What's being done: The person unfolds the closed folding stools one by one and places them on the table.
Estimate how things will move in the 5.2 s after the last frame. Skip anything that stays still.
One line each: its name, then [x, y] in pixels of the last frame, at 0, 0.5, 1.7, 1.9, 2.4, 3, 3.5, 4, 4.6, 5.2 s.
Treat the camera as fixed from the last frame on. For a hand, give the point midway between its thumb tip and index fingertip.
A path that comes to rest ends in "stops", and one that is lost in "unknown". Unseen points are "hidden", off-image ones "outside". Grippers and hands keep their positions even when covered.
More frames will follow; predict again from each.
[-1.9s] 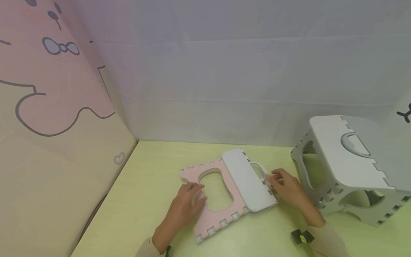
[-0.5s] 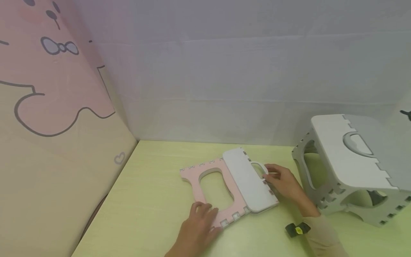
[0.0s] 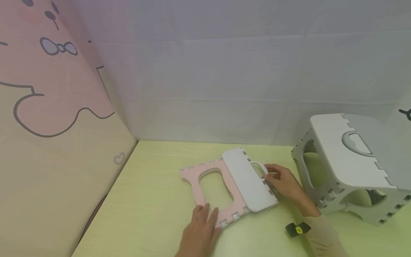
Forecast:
pink and white folding stool: [234, 188] [235, 188] [240, 183] [241, 182] [243, 181] [246, 177] [247, 174] [249, 171] [250, 168] [250, 166]
left hand: [218, 219] [219, 220] [220, 216] [221, 215] [223, 214] [225, 212] [227, 210] [229, 208] stops
right hand: [263, 172] [263, 172] [269, 166] [271, 165] [273, 162] [277, 158] [281, 153] [282, 150] [281, 147] [279, 144]

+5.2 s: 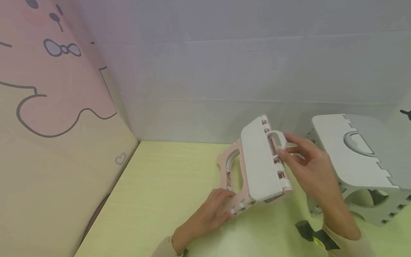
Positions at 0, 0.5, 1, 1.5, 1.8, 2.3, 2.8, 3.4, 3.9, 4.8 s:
pink and white folding stool: [252, 166] [252, 165] [251, 164] [250, 162] [248, 160] [246, 159] [244, 158] [243, 158] stops
left hand: [234, 207] [235, 206] [236, 205] [238, 204] [238, 203] stops
right hand: [281, 144] [279, 141] [275, 140] [267, 138] [262, 137] [257, 137] [251, 138] [245, 140] [241, 145] [254, 156]

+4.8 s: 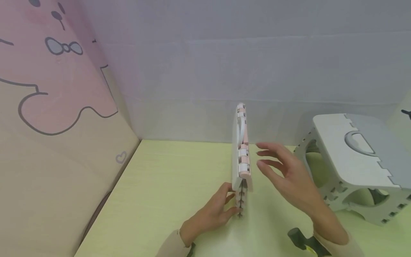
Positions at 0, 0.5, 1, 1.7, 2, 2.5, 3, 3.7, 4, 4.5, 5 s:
right hand: [256, 155] [256, 164] [255, 173] [250, 186] [248, 189] [246, 194] [243, 198] [240, 197] [241, 197] [246, 197] [247, 198]

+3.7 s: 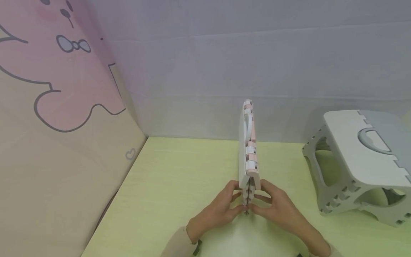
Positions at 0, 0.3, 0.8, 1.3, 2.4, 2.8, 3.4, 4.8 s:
left hand: [245, 198] [245, 198] [243, 198] [241, 198] [237, 199] [235, 199] [231, 198] unknown
right hand: [247, 194] [248, 195] [253, 195] [254, 196] [258, 197] [259, 198] [262, 197] [270, 195]

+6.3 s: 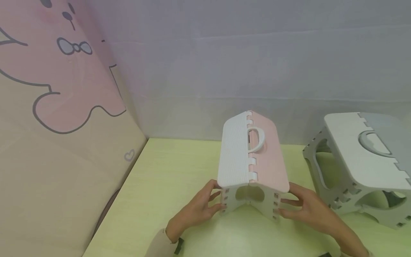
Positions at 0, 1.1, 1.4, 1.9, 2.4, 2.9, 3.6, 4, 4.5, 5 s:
left hand: [224, 198] [224, 198] [224, 198] [224, 197] [224, 197] [216, 191] [212, 181] [209, 175] [210, 170] [215, 169]

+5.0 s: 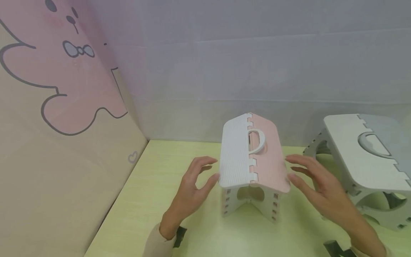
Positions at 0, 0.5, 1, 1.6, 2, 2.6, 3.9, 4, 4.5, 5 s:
left hand: [216, 169] [221, 170] [229, 173] [236, 179] [236, 180] [236, 180] stops
right hand: [288, 169] [282, 172] [275, 177] [270, 182] [270, 182] [271, 182] [269, 180] stops

